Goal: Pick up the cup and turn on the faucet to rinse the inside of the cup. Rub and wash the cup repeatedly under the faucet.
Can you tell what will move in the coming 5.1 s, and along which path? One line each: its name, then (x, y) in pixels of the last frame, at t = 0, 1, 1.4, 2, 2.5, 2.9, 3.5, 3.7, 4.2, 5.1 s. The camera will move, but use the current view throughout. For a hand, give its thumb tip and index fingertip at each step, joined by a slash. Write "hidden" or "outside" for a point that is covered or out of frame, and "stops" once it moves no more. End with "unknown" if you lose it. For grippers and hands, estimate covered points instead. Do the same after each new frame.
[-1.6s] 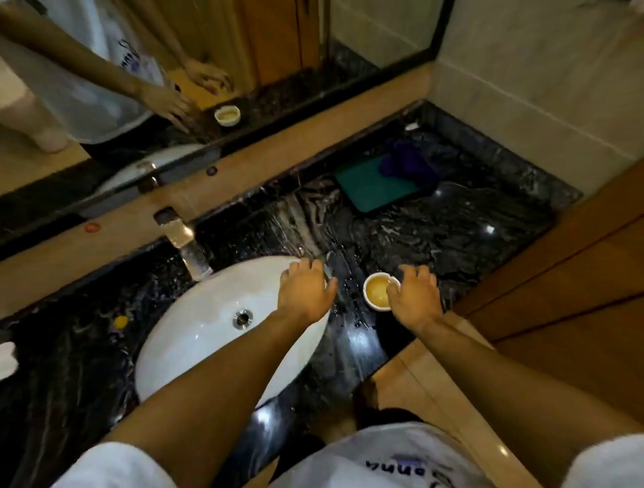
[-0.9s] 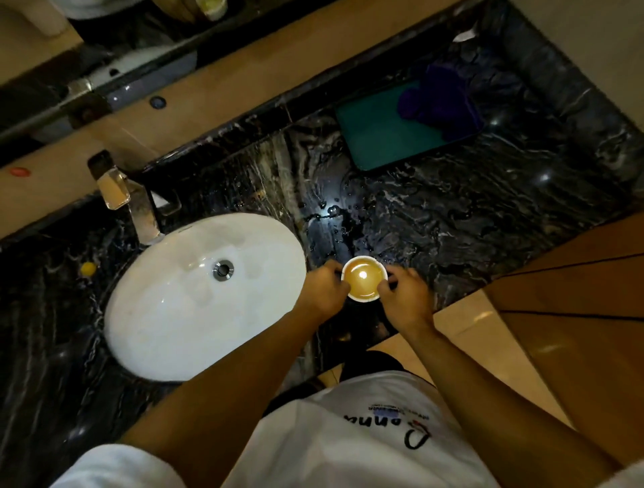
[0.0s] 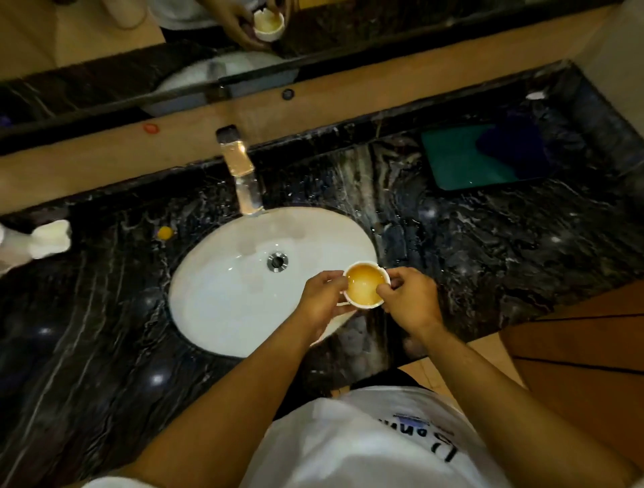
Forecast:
small white cup: (365, 285) (244, 264) (255, 248) (266, 229) (263, 225) (259, 225) (257, 236) (260, 235) (264, 237) (258, 234)
left hand: (347, 283)/(348, 277) (223, 258)/(239, 256) (237, 242)/(252, 243) (251, 223)/(264, 223) (249, 220)/(260, 220) (247, 217)/(259, 218) (255, 229)/(256, 222) (255, 235)/(258, 221) (257, 235)/(260, 224) (253, 236)/(254, 233)
right hand: (380, 289)/(380, 285) (217, 159)/(230, 124) (233, 163)/(229, 118) (231, 162)/(228, 118) (233, 160)/(227, 123) (216, 162)/(225, 123) (257, 233)/(259, 229) (266, 223)/(261, 231) (266, 229)/(263, 237) (271, 234)/(270, 232)

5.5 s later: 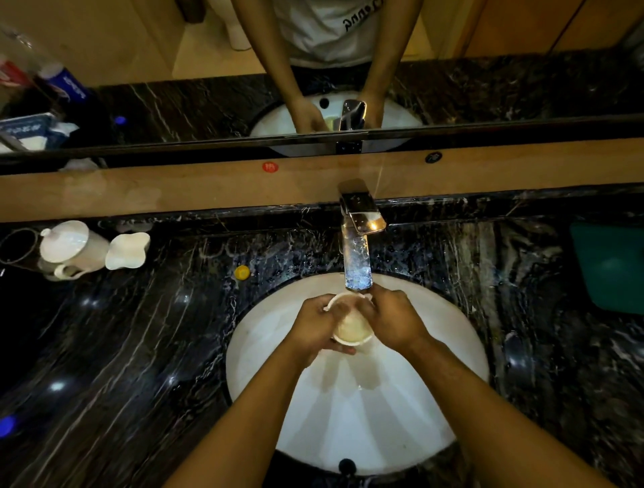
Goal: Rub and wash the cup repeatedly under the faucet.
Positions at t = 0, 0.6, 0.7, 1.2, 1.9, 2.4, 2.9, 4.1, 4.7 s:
left hand: (345, 304)/(350, 305) (342, 309)/(349, 296) (345, 310)/(352, 299) (338, 302)/(346, 297) (337, 306)/(341, 297) (344, 314)/(350, 302) (337, 312)/(351, 299) (342, 309)/(344, 292) (342, 319)/(339, 299)
right hand: (360, 298)/(357, 297) (364, 302)/(374, 315) (362, 304)/(376, 322) (365, 305)/(367, 329) (367, 309)/(362, 310) (354, 308)/(355, 298) (361, 303)/(372, 314) (366, 299)/(369, 311) (365, 316)/(361, 300)

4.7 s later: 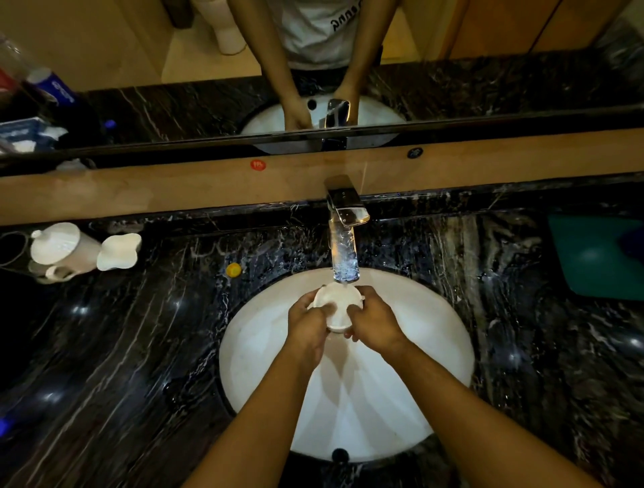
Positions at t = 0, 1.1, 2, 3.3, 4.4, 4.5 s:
left hand: (331, 312)/(329, 294) (326, 292)/(331, 288) (335, 305)/(344, 289) (340, 301)/(351, 300) (340, 303)/(346, 310) (338, 303)/(345, 309)
right hand: (354, 308)/(350, 294) (351, 305)/(352, 308) (353, 296)/(351, 293) (353, 286)/(341, 286) (348, 282)/(339, 289) (341, 281)/(335, 290)

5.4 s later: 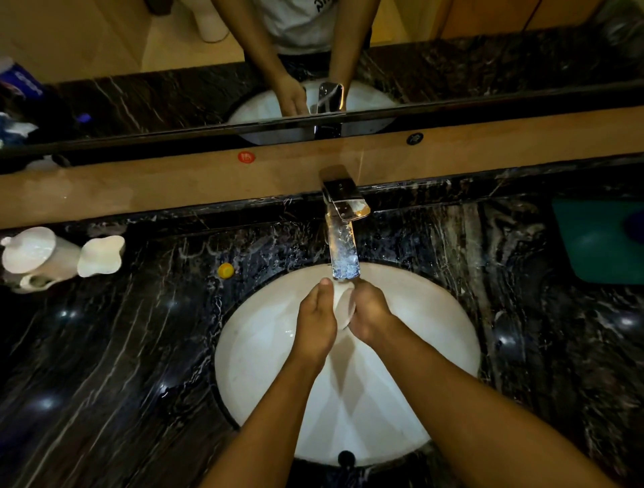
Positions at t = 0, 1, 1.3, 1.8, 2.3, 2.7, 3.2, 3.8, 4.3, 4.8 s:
small white cup: (342, 304) (342, 306) (336, 308) (340, 309) (332, 302) (329, 295) (335, 296) (345, 293) (345, 301) (335, 308)
left hand: (325, 279)/(349, 285) (326, 283)/(346, 294) (319, 283)/(337, 293) (321, 293)/(333, 299) (313, 288)/(328, 288) (317, 286)/(332, 280) (316, 281)/(336, 280) (342, 280)/(340, 275) (346, 280)/(356, 283) (330, 282)/(340, 286)
right hand: (341, 279)/(329, 284) (347, 290)/(333, 292) (336, 280)/(335, 279) (349, 284)/(338, 288) (333, 289)/(332, 281) (342, 288)/(340, 279) (338, 287)/(345, 279) (351, 283)/(355, 265) (352, 275)/(350, 269) (338, 284)/(328, 280)

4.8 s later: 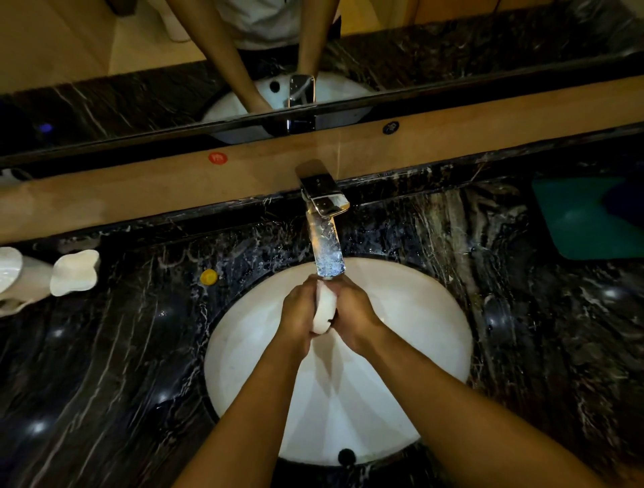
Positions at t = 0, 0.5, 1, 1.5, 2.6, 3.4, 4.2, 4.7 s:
small white cup: (324, 306) (331, 304) (338, 306) (333, 298) (322, 292) (335, 286) (327, 295) (328, 290)
left hand: (318, 279)/(329, 283) (330, 280)/(343, 286) (328, 277)/(333, 274) (329, 272)/(333, 277) (318, 266)/(339, 275) (321, 279)/(337, 277) (316, 282)/(319, 283) (313, 278)/(320, 274)
right hand: (326, 281)/(315, 278) (328, 277)/(320, 282) (335, 278)/(325, 285) (345, 273)/(336, 279) (323, 300)/(314, 294) (345, 286)/(344, 289) (334, 278)/(339, 291) (336, 307)/(329, 296)

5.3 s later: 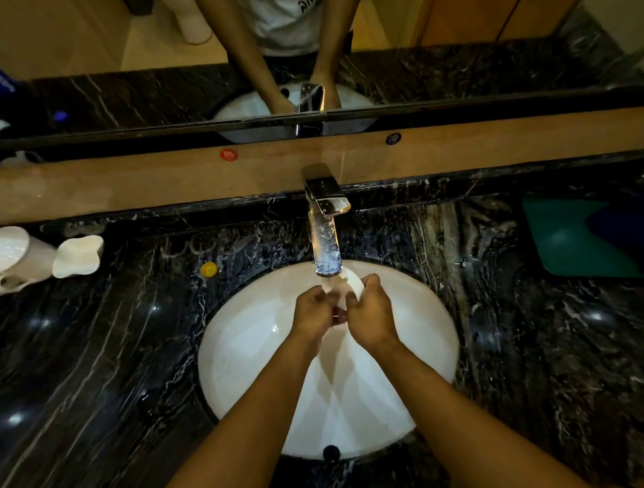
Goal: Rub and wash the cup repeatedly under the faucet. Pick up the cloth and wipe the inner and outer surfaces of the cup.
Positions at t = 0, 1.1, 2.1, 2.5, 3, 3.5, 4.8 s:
small white cup: (345, 286) (323, 323) (359, 374) (389, 378) (486, 362) (559, 336) (529, 330)
purple cloth: (617, 225) (617, 225) (617, 225) (617, 225) (617, 225) (617, 225) (508, 296)
left hand: (334, 297)/(340, 292) (305, 330)/(301, 314) (338, 381)/(350, 355) (375, 387)/(376, 353) (472, 361)/(460, 345) (560, 338)/(552, 322) (516, 324)/(526, 302)
right hand: (353, 298)/(356, 289) (349, 332)/(340, 320) (385, 384)/(385, 369) (416, 384)/(416, 370) (515, 370)/(511, 361) (594, 346)/(585, 339) (548, 306)/(539, 295)

